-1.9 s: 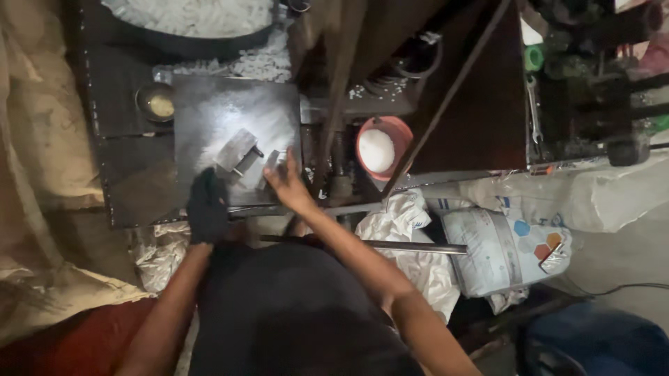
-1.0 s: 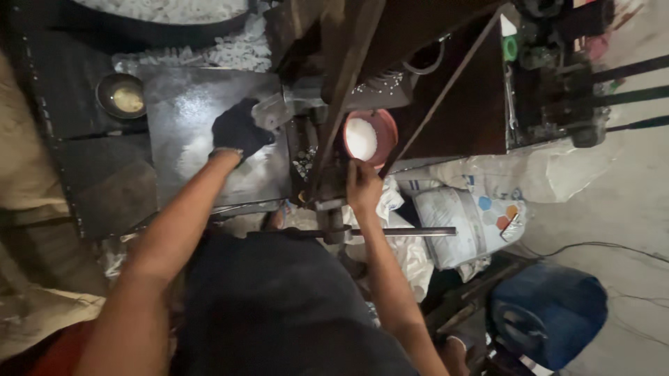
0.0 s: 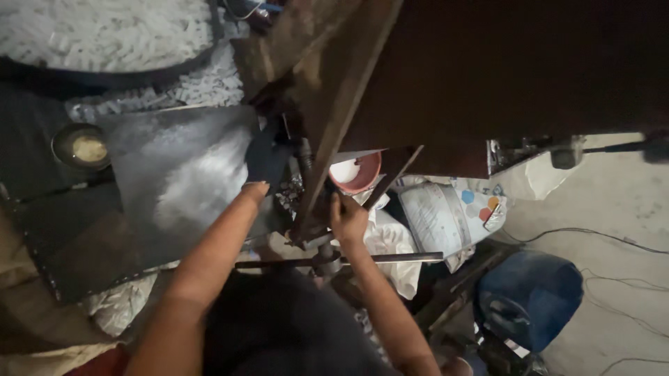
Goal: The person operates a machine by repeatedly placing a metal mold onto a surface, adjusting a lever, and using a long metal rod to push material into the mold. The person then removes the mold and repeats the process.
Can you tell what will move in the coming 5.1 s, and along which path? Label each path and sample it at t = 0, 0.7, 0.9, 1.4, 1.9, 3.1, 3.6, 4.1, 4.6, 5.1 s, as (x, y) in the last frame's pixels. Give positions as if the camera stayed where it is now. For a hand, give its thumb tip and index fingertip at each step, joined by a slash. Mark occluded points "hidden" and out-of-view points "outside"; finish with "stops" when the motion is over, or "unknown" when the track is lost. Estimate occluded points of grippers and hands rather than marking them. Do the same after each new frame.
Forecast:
steel T-bar screw handle: (328, 260) (333, 273) (313, 262) (324, 265) (333, 268) (346, 276) stops
control lever with dark blue grip: (640, 147) hidden hidden hidden hidden (633, 125) (627, 131) (623, 132) (625, 129) (609, 185)
left hand: (293, 141)/(281, 118) (227, 211)/(228, 200) (233, 233)/(238, 223) (258, 294)/(252, 287) (237, 294)/(233, 284) (319, 211)/(321, 211) (323, 213)/(325, 213) (324, 215)/(327, 213) (321, 215)/(322, 215) (325, 212)/(319, 211)
right hand: (335, 194)/(338, 200) (378, 265)/(384, 257) (341, 246)/(343, 245) (411, 254)/(395, 240) (434, 210)/(418, 226) (657, 105)/(643, 117) (661, 114)/(656, 112) (661, 115)/(646, 119) (650, 107)/(635, 115) (644, 181)/(625, 195)

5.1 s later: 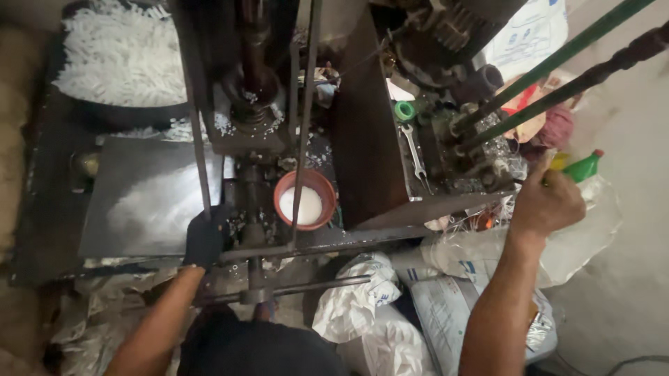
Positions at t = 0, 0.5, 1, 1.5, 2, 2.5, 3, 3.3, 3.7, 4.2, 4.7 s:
steel mold block with pins: hidden hidden hidden hidden hidden hidden hidden hidden (170, 174) (143, 181) (141, 182)
control lever with dark blue grip: (549, 191) (550, 186) (536, 142) stops
left hand: (226, 209)/(230, 215) (180, 316)/(175, 304) (169, 313)/(165, 308) (181, 304)/(178, 304) (164, 247)/(176, 244) (160, 231)/(162, 237) (233, 174)/(225, 159) (221, 179)/(214, 163) (171, 191)/(153, 165) (153, 192)/(125, 173) (142, 196)/(120, 172)
right hand: (545, 161)/(538, 183) (549, 172)/(548, 169) (379, 261)/(371, 268) (376, 266)/(358, 279) (114, 304)/(121, 301) (209, 222)/(202, 233) (275, 170)/(270, 170) (262, 172)/(258, 173) (259, 168)/(260, 165) (247, 168)/(255, 162) (296, 173)/(296, 180)

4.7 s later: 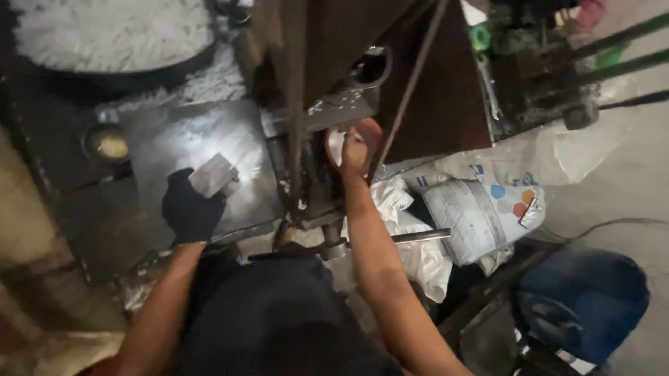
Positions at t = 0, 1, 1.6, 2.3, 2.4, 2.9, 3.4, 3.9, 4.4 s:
steel mold block with pins: (214, 175) (208, 181) (208, 181) (218, 171) (210, 182) (221, 193) (253, 185) (228, 197) (211, 188)
flat steel mold half: hidden (235, 202) (263, 152) hidden hidden hidden hidden hidden hidden
left hand: (221, 191)/(191, 171) (218, 249)/(205, 224) (268, 157)/(261, 144) (223, 181)/(220, 152) (221, 207)/(202, 161) (217, 175)/(224, 168) (254, 199)/(253, 159) (222, 218)/(220, 165) (201, 175)/(198, 171)
right hand: (352, 131)/(349, 137) (221, 222)/(244, 173) (330, 186)/(332, 182) (334, 185)/(337, 177) (338, 184)/(341, 173) (334, 176)/(338, 177) (332, 177)/(336, 178) (324, 189)/(326, 185) (223, 195)/(225, 198)

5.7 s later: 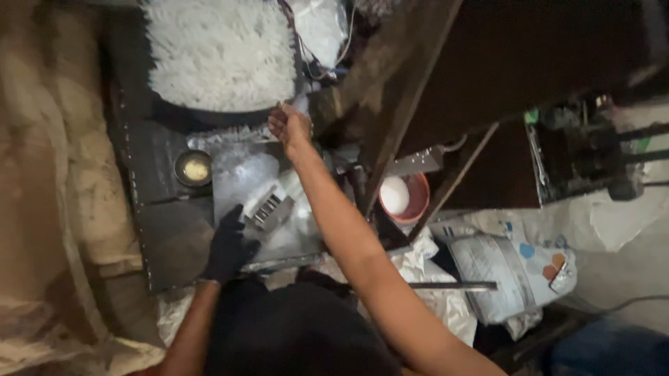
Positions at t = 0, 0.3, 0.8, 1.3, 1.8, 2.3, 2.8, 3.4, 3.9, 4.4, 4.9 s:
steel mold block with pins: (269, 210) (271, 211) (268, 219) (277, 218) (277, 218) (277, 218) (279, 212) (332, 163) (335, 152) hidden hidden
flat steel mold half: hidden hidden hidden hidden (321, 194) (300, 235) (287, 217) (334, 168) hidden hidden hidden
steel T-bar screw handle: (382, 284) (382, 284) (382, 284) (382, 284) (382, 284) (382, 284) (382, 284) (382, 284) (382, 284) (382, 284) (358, 288)
left hand: (258, 245)/(239, 208) (273, 246)/(243, 205) (270, 232)/(253, 218) (329, 204)/(318, 183) (328, 198)/(318, 189) (260, 248)/(250, 231) (288, 233)/(263, 202) (333, 181)/(318, 151) (339, 169)/(328, 152) (338, 178)/(337, 174) (299, 252)/(300, 243)
right hand: (284, 109)/(279, 109) (282, 165)/(275, 147) (281, 207)/(270, 196) (385, 224)/(386, 222) (373, 229)/(374, 227) (303, 241)/(317, 210) (293, 223)/(296, 209) (385, 219)/(387, 217) (383, 220)/(386, 218) (394, 229)/(396, 227) (382, 273)/(383, 270)

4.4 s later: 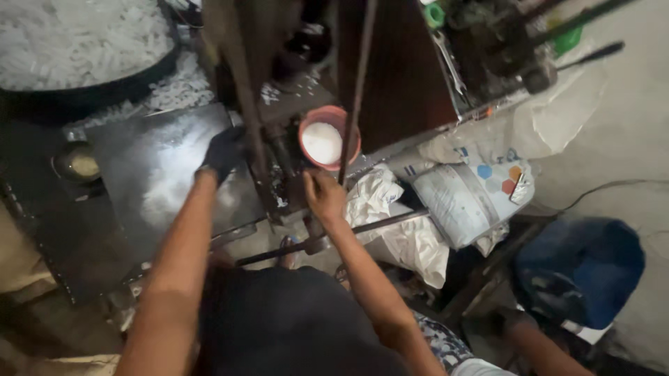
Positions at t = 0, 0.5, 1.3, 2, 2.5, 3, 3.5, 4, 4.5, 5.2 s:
control lever with dark blue grip: (601, 53) (601, 53) (601, 53) (601, 53) (595, 18) (584, 31) (587, 34) (589, 36) (584, 46) (589, 98)
left hand: (245, 141)/(246, 137) (227, 228)/(227, 220) (266, 270)/(266, 261) (294, 184)/(296, 185) (280, 186)/(286, 187) (282, 186)/(289, 189) (281, 186)/(287, 190) (282, 188)/(287, 187) (280, 184)/(284, 197) (279, 193)/(279, 189)
right hand: (308, 177)/(311, 175) (329, 225)/(332, 222) (414, 174)/(405, 190) (459, 146)/(465, 142) outside outside outside/(588, 4) (598, 0)/(584, 19) (556, 39)/(569, 43) (606, 74)/(598, 90)

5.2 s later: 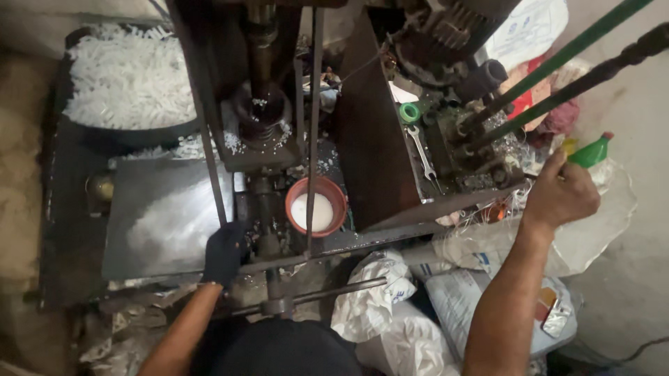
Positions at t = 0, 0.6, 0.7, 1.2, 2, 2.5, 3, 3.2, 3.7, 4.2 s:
control lever with dark blue grip: (565, 188) (568, 196) (567, 196) (565, 148) stops
handful of white plastic granules: hidden hidden hidden hidden hidden (321, 211) (319, 217) (320, 215) (351, 174) (316, 95)
right hand: (559, 159)/(556, 174) (572, 157)/(561, 169) (568, 153)/(564, 161) (311, 203)/(313, 193) (299, 212)/(304, 215) (324, 192)/(324, 199) (329, 199)/(324, 199) (331, 202)/(327, 201) (361, 153)/(357, 157) (323, 60)/(309, 64)

